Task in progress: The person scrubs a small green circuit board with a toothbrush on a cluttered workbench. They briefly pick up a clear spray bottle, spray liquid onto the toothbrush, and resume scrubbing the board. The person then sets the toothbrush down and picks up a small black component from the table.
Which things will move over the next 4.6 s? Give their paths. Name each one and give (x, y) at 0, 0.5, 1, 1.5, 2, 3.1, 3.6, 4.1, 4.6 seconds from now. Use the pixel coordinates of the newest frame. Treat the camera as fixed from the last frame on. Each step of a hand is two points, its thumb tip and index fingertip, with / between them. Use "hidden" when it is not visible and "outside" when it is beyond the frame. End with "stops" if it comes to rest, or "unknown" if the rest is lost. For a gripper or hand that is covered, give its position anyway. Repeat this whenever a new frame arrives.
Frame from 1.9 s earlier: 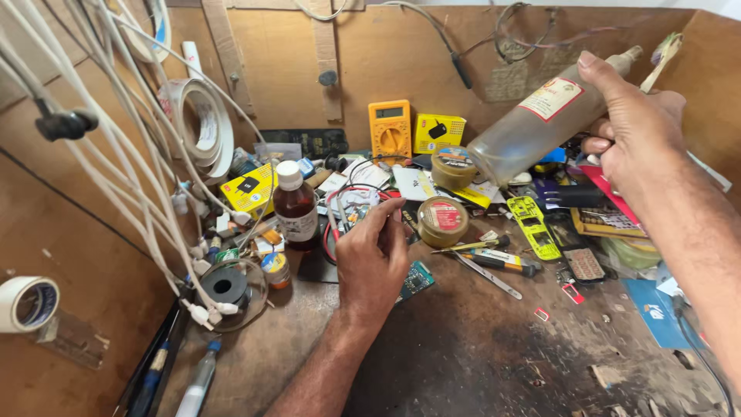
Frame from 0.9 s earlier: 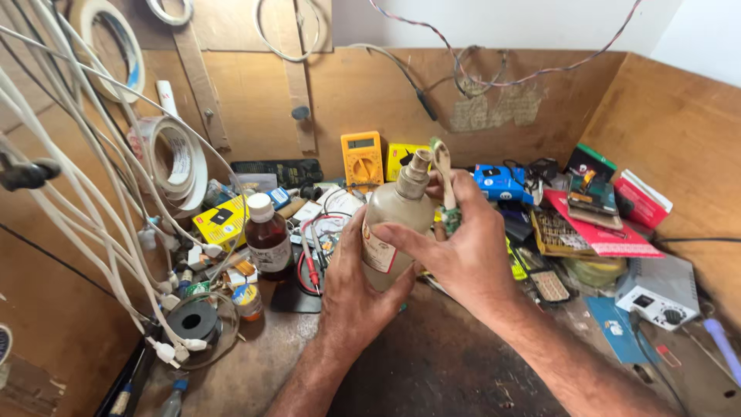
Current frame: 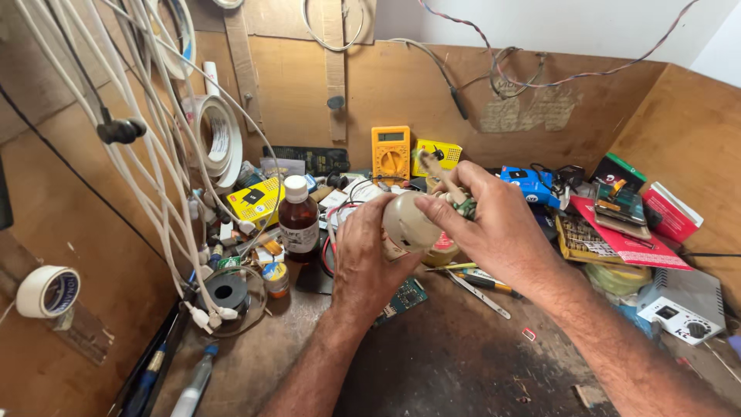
white spray nozzle cap: (447, 200) (443, 208) (457, 204) hidden hidden (522, 301) stops
green and white toothbrush: (452, 189) (470, 185) (479, 189) (474, 194) (475, 206) (531, 247) (496, 249) (482, 249) (480, 253)
left hand: (421, 249)/(394, 194) (410, 244)/(391, 190) (411, 245)/(393, 191) (401, 251)/(396, 196) (398, 248)/(398, 198) (399, 253)/(400, 200) (398, 254)/(405, 201) (398, 233)/(417, 196) (398, 239)/(422, 199)
right hand: (419, 203)/(446, 201) (438, 208)/(471, 199) (427, 219)/(441, 183) (437, 219)/(448, 207) (447, 225)/(463, 222) (529, 266)/(522, 239) (502, 256)/(511, 248) (490, 261)/(479, 240) (494, 266)/(470, 245)

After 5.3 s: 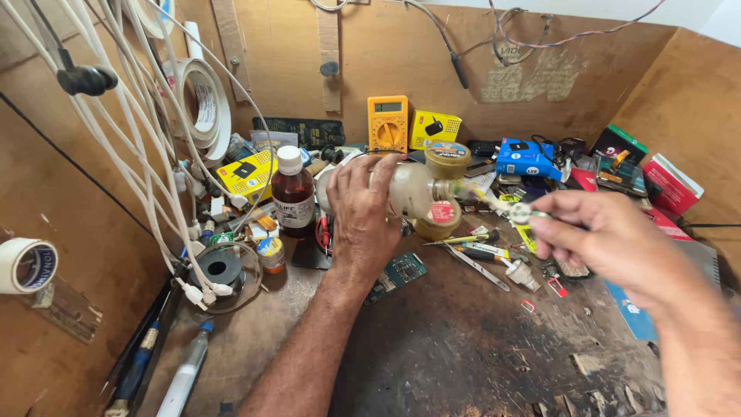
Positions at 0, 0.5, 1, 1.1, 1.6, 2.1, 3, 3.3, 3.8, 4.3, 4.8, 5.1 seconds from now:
clear spray bottle: (388, 189) (392, 178) (394, 183) (397, 183) (396, 187) (398, 184) (401, 178) (401, 179) (488, 102) (526, 171) (522, 172) (518, 171)
white spray nozzle cap: (521, 275) (519, 274) (504, 188) (497, 166) (474, 168) (449, 173) (443, 162) (440, 164) (594, 33) (583, 102) (579, 105) (574, 110)
green and white toothbrush: (509, 210) (541, 233) (544, 168) (517, 142) (485, 148) (456, 162) (443, 151) (433, 152) (633, 17) (589, 83) (583, 87) (578, 95)
left hand: (386, 213)/(398, 158) (403, 203)/(382, 146) (398, 207)/(387, 153) (403, 205)/(391, 154) (405, 209)/(398, 157) (404, 208)/(394, 155) (400, 200)/(386, 146) (405, 200)/(387, 150) (424, 180)/(351, 125) (411, 177)/(374, 146) (399, 183)/(384, 162) (399, 183)/(387, 167)
right hand: (536, 224)/(526, 224) (520, 264)/(525, 252) (500, 200)/(510, 188) (475, 185)/(492, 164) (460, 188)/(467, 151) (421, 183)/(431, 145) (416, 174)/(441, 157) (414, 174)/(435, 152) (576, 49)/(590, 51) (558, 113)/(580, 115) (554, 116)/(580, 119) (550, 117)/(579, 123)

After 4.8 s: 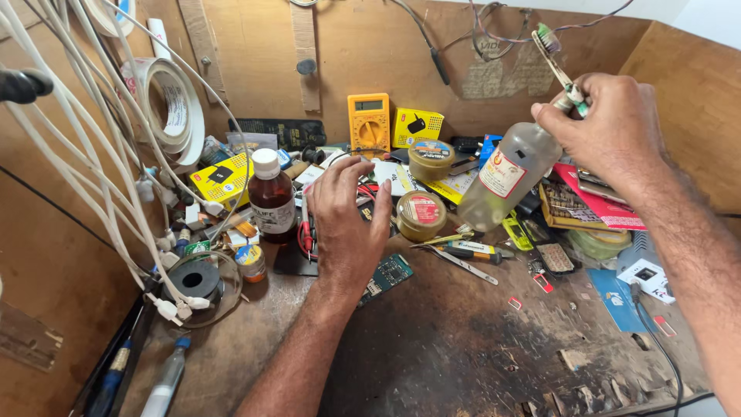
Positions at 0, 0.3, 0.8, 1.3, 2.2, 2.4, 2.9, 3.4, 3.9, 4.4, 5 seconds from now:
clear spray bottle: (509, 171) (505, 170) (502, 178) (506, 183) (500, 183) stops
white spray nozzle cap: (564, 102) (560, 107) (555, 117) (555, 117) (539, 123) stops
green and white toothbrush: (567, 83) (563, 92) (554, 103) (552, 101) (597, 99) (450, 264) (423, 283) (412, 289) (412, 294) (417, 277) (414, 285)
left hand: (385, 185)/(368, 165) (384, 186)/(371, 170) (383, 191)/(375, 176) (385, 192)/(377, 178) (383, 195)/(377, 182) (388, 219)/(380, 206) (375, 294)/(362, 248) (380, 292)/(359, 241) (375, 289)/(354, 241) (373, 293)/(354, 247) (378, 289)/(358, 246)
right hand: (539, 113)/(565, 116) (536, 114)/(565, 120) (530, 130)/(560, 130) (529, 130)/(558, 128) (601, 133)/(581, 146) (455, 262)/(446, 274) (424, 293)/(420, 270) (425, 297)/(414, 272) (418, 307)/(410, 278) (415, 290)/(410, 269) (408, 294)/(403, 273)

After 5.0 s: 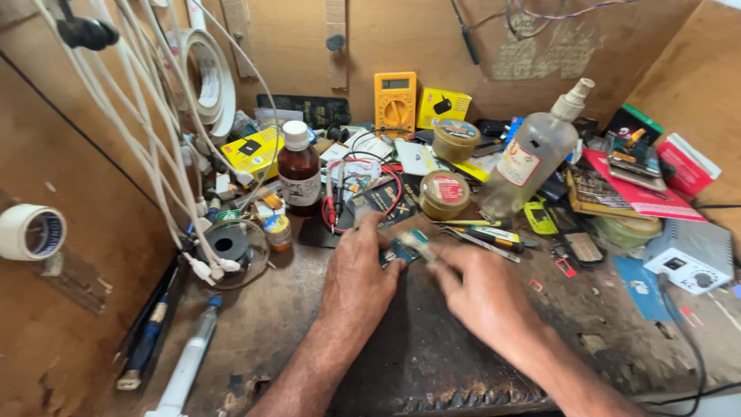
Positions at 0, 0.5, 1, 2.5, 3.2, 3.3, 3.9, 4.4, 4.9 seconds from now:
green and white toothbrush: (435, 259) (442, 256) (442, 248) (434, 253) (432, 255) (420, 270) (447, 262) (440, 266) (431, 271)
right hand: (429, 267)/(425, 247) (441, 263)/(440, 243) (439, 261)/(437, 246) (428, 261)/(427, 242) (431, 268)/(427, 250) (426, 279)/(421, 258) (443, 281)/(443, 262) (434, 275)/(433, 255) (443, 279)/(438, 253)

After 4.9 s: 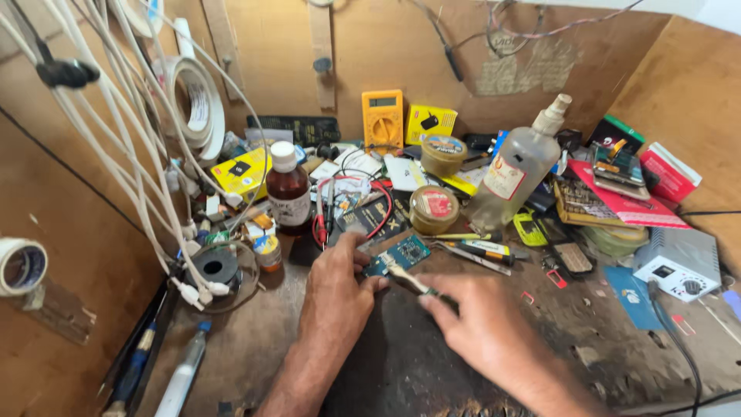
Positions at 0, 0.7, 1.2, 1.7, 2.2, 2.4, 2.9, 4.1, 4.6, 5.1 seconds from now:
green and white toothbrush: (421, 288) (428, 282) (414, 277) (417, 275) (427, 273) (429, 274) (440, 272) (439, 257) (432, 264) (411, 270)
left hand: (381, 280)/(364, 237) (392, 276)/(378, 256) (387, 274)/(376, 255) (386, 275)/(377, 249) (388, 277)/(377, 254) (388, 273)/(377, 249) (390, 276)/(379, 257) stops
right hand: (433, 296)/(428, 270) (426, 287)/(424, 268) (426, 280)/(426, 262) (422, 279)/(422, 258) (428, 280)/(430, 258) (435, 281)/(434, 257) (438, 284)/(437, 267) (437, 262)/(440, 245) (427, 272)/(425, 242) (422, 278)/(413, 255)

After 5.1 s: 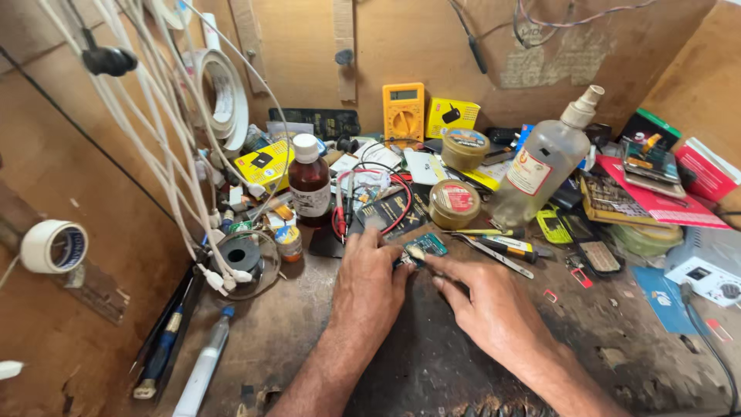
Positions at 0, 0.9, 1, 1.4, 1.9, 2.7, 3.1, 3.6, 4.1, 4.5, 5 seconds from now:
green and white toothbrush: (433, 265) (486, 263) (487, 262) (485, 258) (486, 261) (492, 255) stops
small green circuit board: (418, 251) (414, 256) (416, 259) (416, 270) (418, 270) (419, 267) (421, 273) stops
multimeter probes with red and black leads: (345, 206) (345, 206) (345, 206) (345, 206) (345, 206) (345, 206) (345, 206) (358, 182) (351, 184) (366, 173) (379, 182)
left hand: (409, 268)/(401, 253) (413, 272)/(394, 243) (417, 274)/(397, 249) (388, 240)/(385, 247) (412, 258)/(396, 254) (448, 286)/(410, 257) (373, 217)/(367, 207) (365, 203)/(347, 186) (370, 219)/(352, 191) (363, 210)/(349, 184) (390, 186)/(394, 197)
right hand: (444, 274)/(435, 250) (482, 275)/(488, 253) (483, 274)/(491, 252) (484, 272)/(494, 248) (484, 273)/(492, 250) (496, 265)/(504, 250) (486, 264)/(498, 242) (486, 266)/(497, 245) (485, 268)/(496, 248) (485, 267)/(495, 246) (498, 264)/(504, 247)

